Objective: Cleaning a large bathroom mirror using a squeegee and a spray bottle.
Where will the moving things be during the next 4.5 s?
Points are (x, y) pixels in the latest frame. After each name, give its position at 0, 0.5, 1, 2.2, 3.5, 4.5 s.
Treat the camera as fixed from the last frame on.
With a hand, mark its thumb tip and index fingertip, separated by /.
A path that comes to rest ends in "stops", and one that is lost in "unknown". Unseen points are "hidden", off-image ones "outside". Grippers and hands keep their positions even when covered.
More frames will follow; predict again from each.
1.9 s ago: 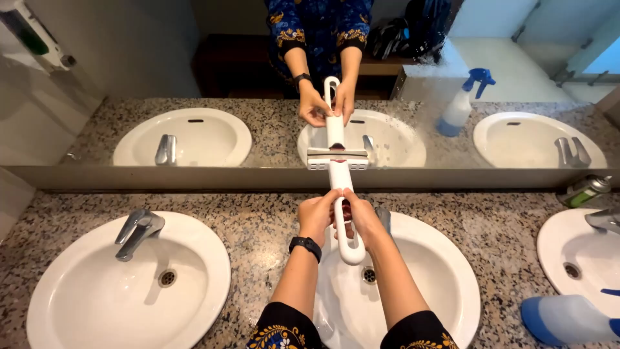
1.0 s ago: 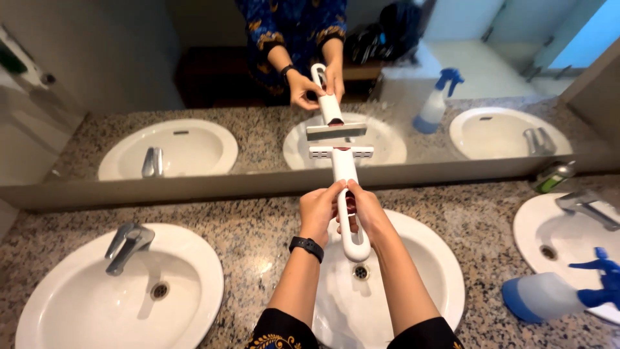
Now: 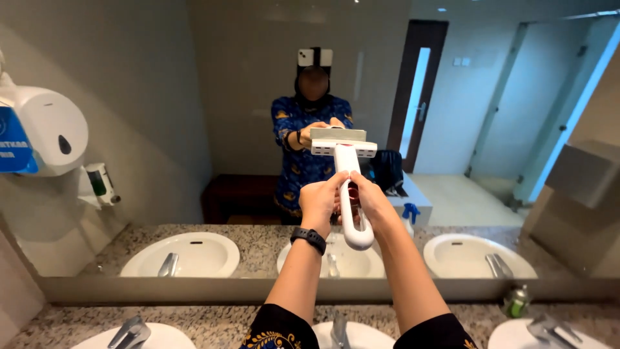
white squeegee with loop handle: (350, 176) (347, 142) (350, 129) (350, 187) (347, 260) (347, 295)
left hand: (345, 172)/(345, 184) (341, 139)/(343, 151) (344, 126)/(345, 136) (345, 184)/(345, 191) (342, 256)/(344, 263) (342, 292)/(345, 298)
right hand: (354, 171)/(341, 188) (352, 136)/(338, 155) (354, 124)/(340, 141) (354, 181)/(342, 199) (352, 255)/(343, 273) (350, 290)/(344, 309)

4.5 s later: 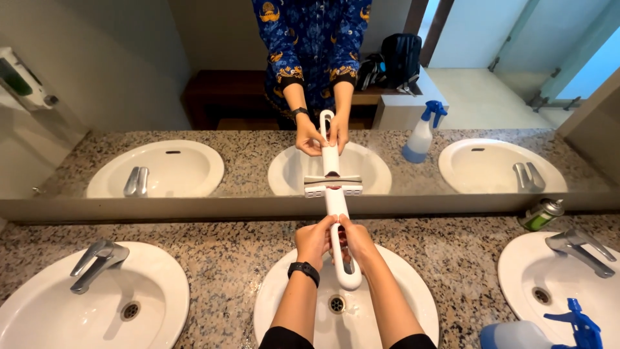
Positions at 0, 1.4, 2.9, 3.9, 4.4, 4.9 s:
white squeegee with loop handle: (338, 220) (325, 191) outside (333, 73) (326, 127) (318, 179)
left hand: (332, 217)/(336, 223) (317, 185)/(322, 195) outside (326, 66)/(328, 84) (317, 122)/(321, 135) (311, 176)/(312, 184)
right hand: (343, 214)/(333, 234) (332, 182)/(323, 206) outside (345, 72)/(325, 101) (334, 127)/(319, 148) (326, 177)/(314, 197)

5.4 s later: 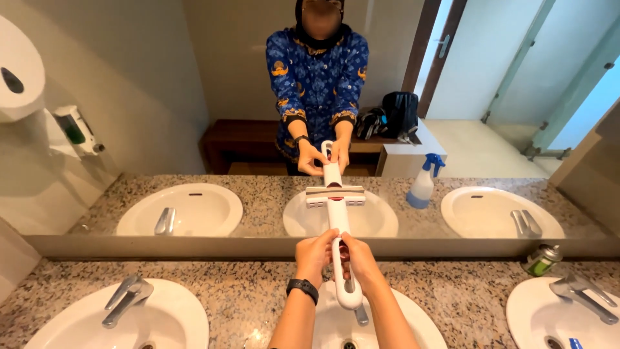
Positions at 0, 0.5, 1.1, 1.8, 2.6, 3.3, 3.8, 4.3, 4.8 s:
white squeegee with loop handle: (339, 234) (340, 254) (338, 269) (301, 221) (294, 243) (307, 264) (369, 219) (441, 105) (474, 53)
left hand: (334, 230)/(337, 237) (335, 251)/(339, 258) (335, 265)/(337, 272) (295, 216)/(296, 226) (287, 240)/(291, 250) (303, 258)/(306, 267) (364, 214)/(367, 225) (440, 99)/(433, 124) (479, 41)/(461, 77)
right hand: (345, 232)/(334, 250) (345, 254)/(338, 270) (343, 266)/(336, 281) (307, 218)/(295, 234) (298, 242)/(290, 258) (313, 261)/(303, 279) (378, 218)/(362, 234) (449, 103)/(424, 129) (479, 50)/(453, 76)

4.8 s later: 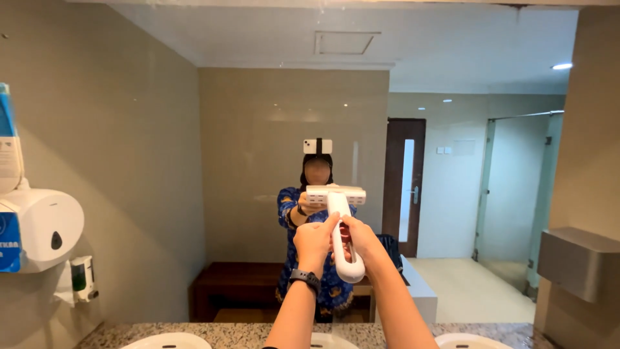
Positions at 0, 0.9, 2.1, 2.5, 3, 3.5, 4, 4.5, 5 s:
white squeegee with loop handle: (340, 218) (338, 237) (338, 293) (336, 322) outside outside outside outside outside
left hand: (336, 213)/(335, 233) (334, 232)/(334, 244) (333, 290)/(334, 297) (331, 318)/(332, 326) (327, 348)/outside outside outside outside outside
right hand: (345, 216)/(335, 231) (343, 234)/(332, 251) (342, 292)/(332, 308) (342, 317)/(333, 332) (339, 348)/outside outside outside outside outside

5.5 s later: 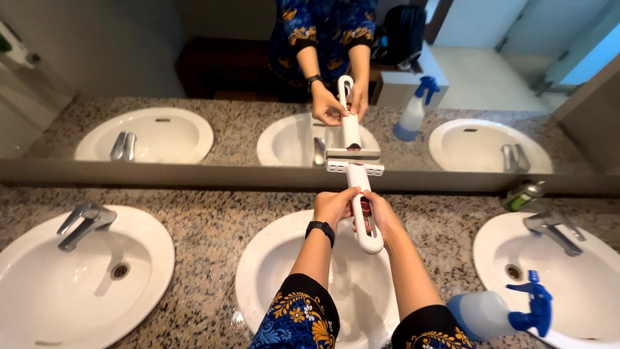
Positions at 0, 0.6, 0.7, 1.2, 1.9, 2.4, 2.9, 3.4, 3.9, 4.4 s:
white squeegee with loop handle: (360, 193) (418, 116) (437, 90) outside outside (457, 16) (431, 86) (409, 132) (391, 163) (389, 184)
left hand: (356, 188)/(356, 195) (413, 109)/(409, 121) (434, 84)/(424, 98) outside outside (461, 3)/(441, 29) (431, 79)/(420, 93) (408, 126)/(401, 136) (388, 159)/(385, 167) (385, 179)/(385, 186)
right hand: (365, 191)/(355, 202) (428, 112)/(408, 130) (448, 87)/(421, 106) outside outside (466, 10)/(436, 38) (442, 81)/(419, 100) (417, 127)/(400, 146) (397, 160)/(388, 178) (396, 180)/(388, 200)

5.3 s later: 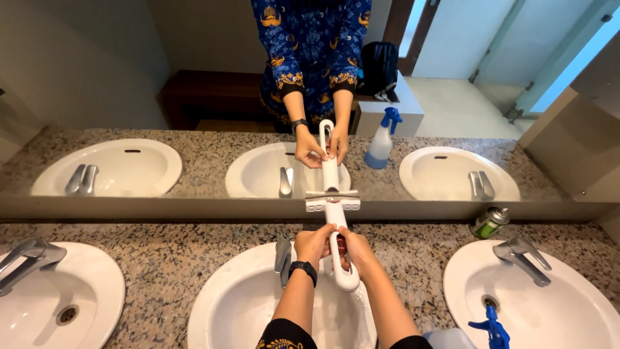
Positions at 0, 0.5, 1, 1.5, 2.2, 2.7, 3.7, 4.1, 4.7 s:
white squeegee with loop handle: (337, 230) (336, 219) (334, 208) (333, 213) (337, 224) (311, 125) outside (248, 56) (264, 151)
left hand: (332, 225)/(333, 231) (329, 208)/(318, 224) (324, 213)/(328, 203) (325, 217)/(330, 204) (329, 230)/(332, 215) (293, 139)/(302, 103) outside (225, 68)/(232, 36) (249, 163)/(252, 139)
right hand: (341, 226)/(337, 244) (340, 212)/(333, 228) (336, 199)/(331, 224) (337, 206)/(333, 229) (340, 216)/(332, 233) (317, 112)/(300, 136) outside (255, 49)/(245, 77) (268, 145)/(263, 170)

